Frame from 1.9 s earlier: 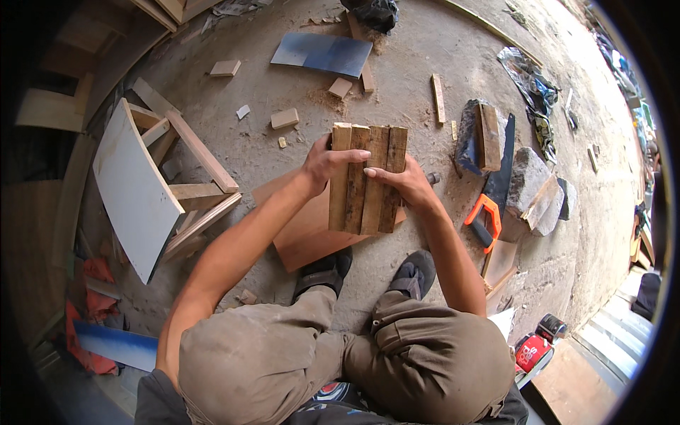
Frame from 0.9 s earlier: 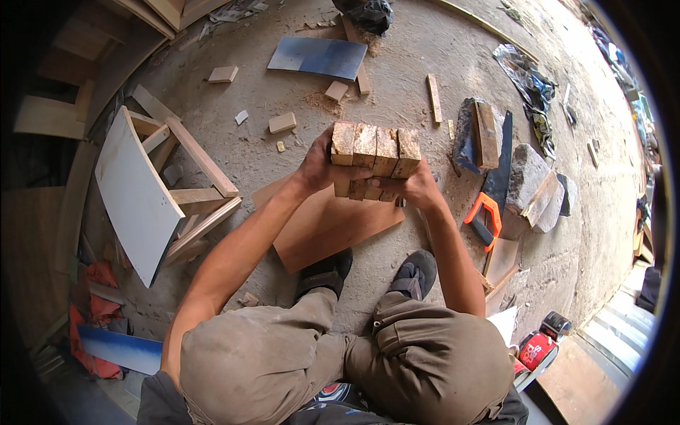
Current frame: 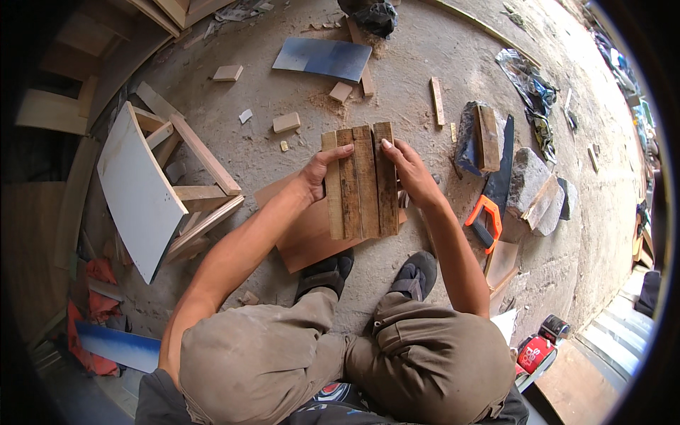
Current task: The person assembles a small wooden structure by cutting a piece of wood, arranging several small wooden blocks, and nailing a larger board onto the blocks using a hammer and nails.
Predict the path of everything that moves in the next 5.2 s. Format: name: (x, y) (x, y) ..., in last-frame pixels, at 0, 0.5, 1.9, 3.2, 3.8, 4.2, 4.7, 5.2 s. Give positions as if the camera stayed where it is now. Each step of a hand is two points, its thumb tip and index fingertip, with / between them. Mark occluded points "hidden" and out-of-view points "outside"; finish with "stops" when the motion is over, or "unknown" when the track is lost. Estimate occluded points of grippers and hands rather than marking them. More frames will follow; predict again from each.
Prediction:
wooden block with whitish face: (333, 186) (335, 184) (293, 221) (282, 226) (281, 228) (282, 227) (279, 228) (276, 220)
brown wooden block: (350, 184) (353, 182) (322, 200) (322, 200) (309, 197) (323, 168) (383, 140) (390, 135)
dark brown wooden block: (367, 182) (370, 181) (347, 183) (356, 192) stops
dark brown wooden block: (387, 180) (389, 180) (359, 178) (369, 183) stops
brown plywood board: (317, 223) (317, 223) (317, 223) (317, 223) (317, 223) (328, 212) (326, 209) (327, 201)
left hand: (352, 147)/(366, 149) (353, 143)/(366, 144) (288, 196)/(257, 197) (274, 220)/(271, 217) (269, 204)/(271, 209) (287, 202)/(262, 196) (278, 200)/(261, 199) (273, 185)/(268, 189)
right hand: (386, 142)/(379, 147) (383, 147)/(382, 143) (340, 174)/(353, 134) (290, 243)/(288, 208) (306, 207)/(310, 175) (327, 193)/(341, 151) (380, 152)/(394, 125) (379, 144)/(400, 119)

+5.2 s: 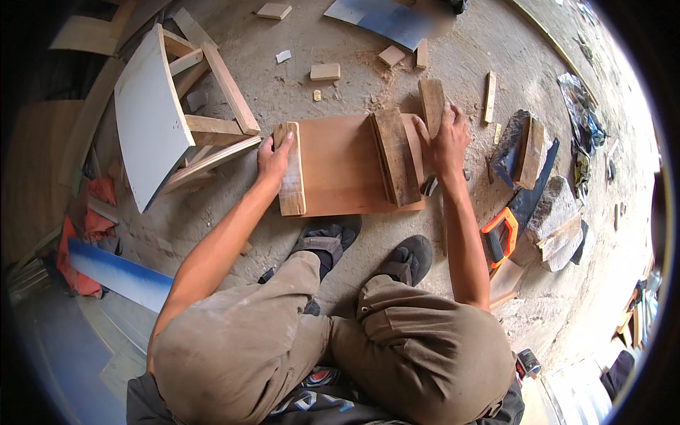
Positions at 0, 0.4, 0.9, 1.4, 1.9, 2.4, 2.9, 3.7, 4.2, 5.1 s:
wooden block with whitish face: (289, 170) (287, 156) (290, 105) (279, 67) (309, 75) (362, 93) (397, 106) (394, 124) (409, 130) (408, 147)
brown wooden block: (432, 115) (445, 123) stops
dark brown wooden block: (382, 161) (385, 151) (443, 134) (469, 141) stops
dark brown wooden block: (397, 156) (400, 146) (461, 138) (484, 143) stops
brown plywood board: (348, 166) (345, 157) (365, 123) (353, 87) (363, 87) (362, 83) (299, 51) (358, 65) (382, 66) (376, 60)
left hand: (294, 133)/(289, 137) (312, 128)/(303, 124) (331, 78)/(287, 50) (322, 51)/(286, 9) (350, 56)/(288, 8) (341, 63)/(341, 18) (333, 29)/outside (359, 105)/(396, 95) (367, 119)/(412, 107) (360, 129)/(405, 136)
right hand: (417, 120)/(446, 102) (384, 142)/(413, 121) (447, 120)/(474, 108) (407, 105)/(438, 83) (286, 144)/(331, 77) (359, 149)/(380, 92) (383, 150)/(393, 120) (389, 147)/(406, 115) (388, 135)/(416, 100) (428, 142)/(413, 121)

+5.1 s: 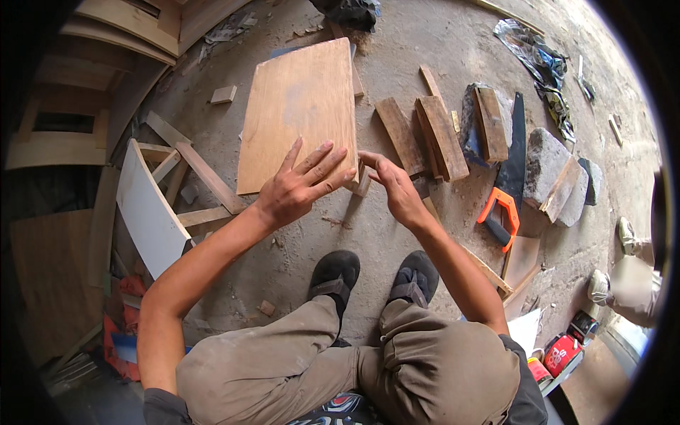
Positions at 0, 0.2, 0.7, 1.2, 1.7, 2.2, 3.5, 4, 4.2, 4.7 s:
brown plywood board: (301, 117) (306, 118) (314, 115) (318, 119) (313, 113) (311, 110) (257, 131) (272, 127) (273, 135) (312, 124)
white-topped wooden stool: (165, 204) (165, 204) (165, 204) (165, 204) (165, 204) (165, 204) (165, 204) (171, 205) (171, 198) (212, 130)
left hand: (317, 179)/(354, 171) (321, 188)/(352, 183) (297, 203)/(297, 187) (310, 164)/(318, 156) (311, 168)/(312, 155) (317, 172)/(313, 154) (264, 225)/(264, 224) (146, 229)/(151, 246) (142, 217)/(149, 236) (159, 129)/(155, 133)
right hand: (375, 167)/(361, 152) (365, 147)/(348, 154) (344, 155)/(337, 164) (362, 145)/(336, 149) (367, 146)/(338, 150) (375, 147)/(336, 149) (305, 162)/(298, 163) (319, 156)/(318, 162) (326, 175)/(318, 174) (362, 180)/(353, 174)

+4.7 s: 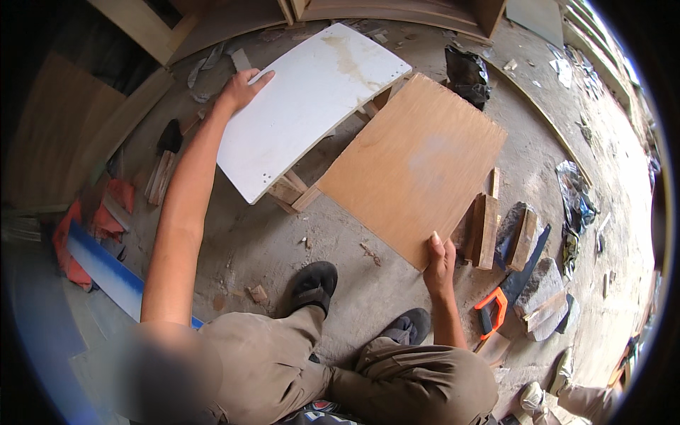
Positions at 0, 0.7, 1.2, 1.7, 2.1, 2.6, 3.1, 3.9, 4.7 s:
wooden block with whitish face: hidden hidden (376, 204) (409, 227) (432, 244) (442, 274) (421, 236) (428, 239) (428, 239)
brown plywood board: (414, 168) (375, 145) (342, 116) (414, 161) (401, 187) (384, 191) (388, 187) (385, 193) (385, 193)
pale flat wood offcut: (546, 312) (546, 312) (546, 312) (546, 312) (546, 312) (546, 312) (552, 293) (467, 249) (453, 226)
thick brown wood offcut: (524, 239) (524, 239) (524, 239) (524, 239) (524, 239) (524, 239) (524, 239) (462, 249) (490, 228)
left hand: (271, 73)/(259, 73) (321, 140)/(313, 117) (331, 184)/(335, 129) (370, 194)/(416, 190) (362, 221)/(405, 206) (344, 238)/(385, 217) (392, 268)/(412, 224) (396, 257)/(406, 235) (395, 244)/(398, 227)
right hand: (434, 235)/(422, 226) (408, 210)/(394, 207) (382, 159)/(369, 163) (432, 222)/(418, 215) (453, 230)/(437, 234) (489, 270)/(486, 268) (534, 295)/(551, 304) (447, 271)/(479, 261) (473, 241)/(498, 236)

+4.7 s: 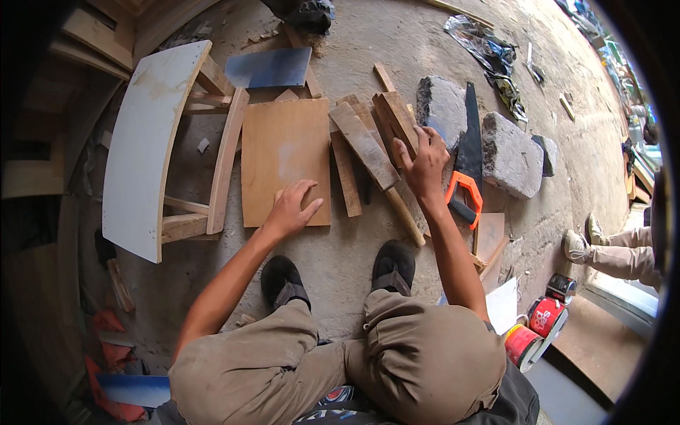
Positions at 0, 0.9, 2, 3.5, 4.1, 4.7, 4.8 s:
dark brown wooden block: (406, 130) (406, 130) (408, 134) (391, 136) (384, 136) (389, 132) (389, 132)
large grey concrete brick: (512, 155) (512, 155) (512, 155) (513, 165) (527, 160) (456, 100) (454, 105)
pale flat wood offcut: (364, 147) (369, 140) (435, 206) (437, 199) stops
thick brown wood offcut: (401, 125) (464, 199) stops
left hand: (319, 201)/(313, 184) (334, 198)/(329, 179) (398, 159)/(421, 120) (442, 133)/(422, 120) (400, 109)/(396, 99) (380, 93)/(375, 89) (377, 95)/(370, 88)
right hand: (394, 148)/(416, 127) (367, 169)/(385, 142) (446, 166)/(462, 163) (535, 177)/(529, 185) (549, 178)/(542, 180) (491, 119)/(477, 123) (484, 123)/(473, 130)

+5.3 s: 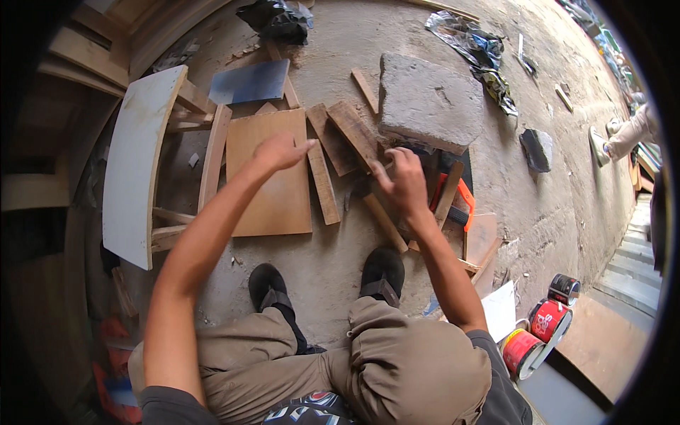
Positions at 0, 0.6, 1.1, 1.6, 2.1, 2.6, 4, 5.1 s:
wooden block with whitish face: (323, 183) (308, 152) (270, 137) (228, 176) (202, 188) (202, 192) (221, 202) (289, 132)
dark brown wooden block: (356, 134) (398, 128) (343, 209) (305, 234) stops
brown plywood board: (268, 172) (268, 172) (268, 172) (277, 170) (287, 147) (300, 140) (311, 152) (375, 67)
left hand: (314, 145)/(294, 147) (318, 157)/(301, 145) (282, 147)/(260, 136) (244, 186)/(219, 166) (222, 196)/(194, 179) (219, 200)/(194, 190) (235, 208)/(210, 198) (306, 147)/(282, 120)
right hand: (379, 168)/(397, 149) (385, 175)/(395, 154) (379, 235)/(383, 205) (297, 180)/(314, 162) (313, 155)/(323, 152) (312, 180)/(306, 169) (375, 161)/(382, 160) (466, 117)/(457, 112)

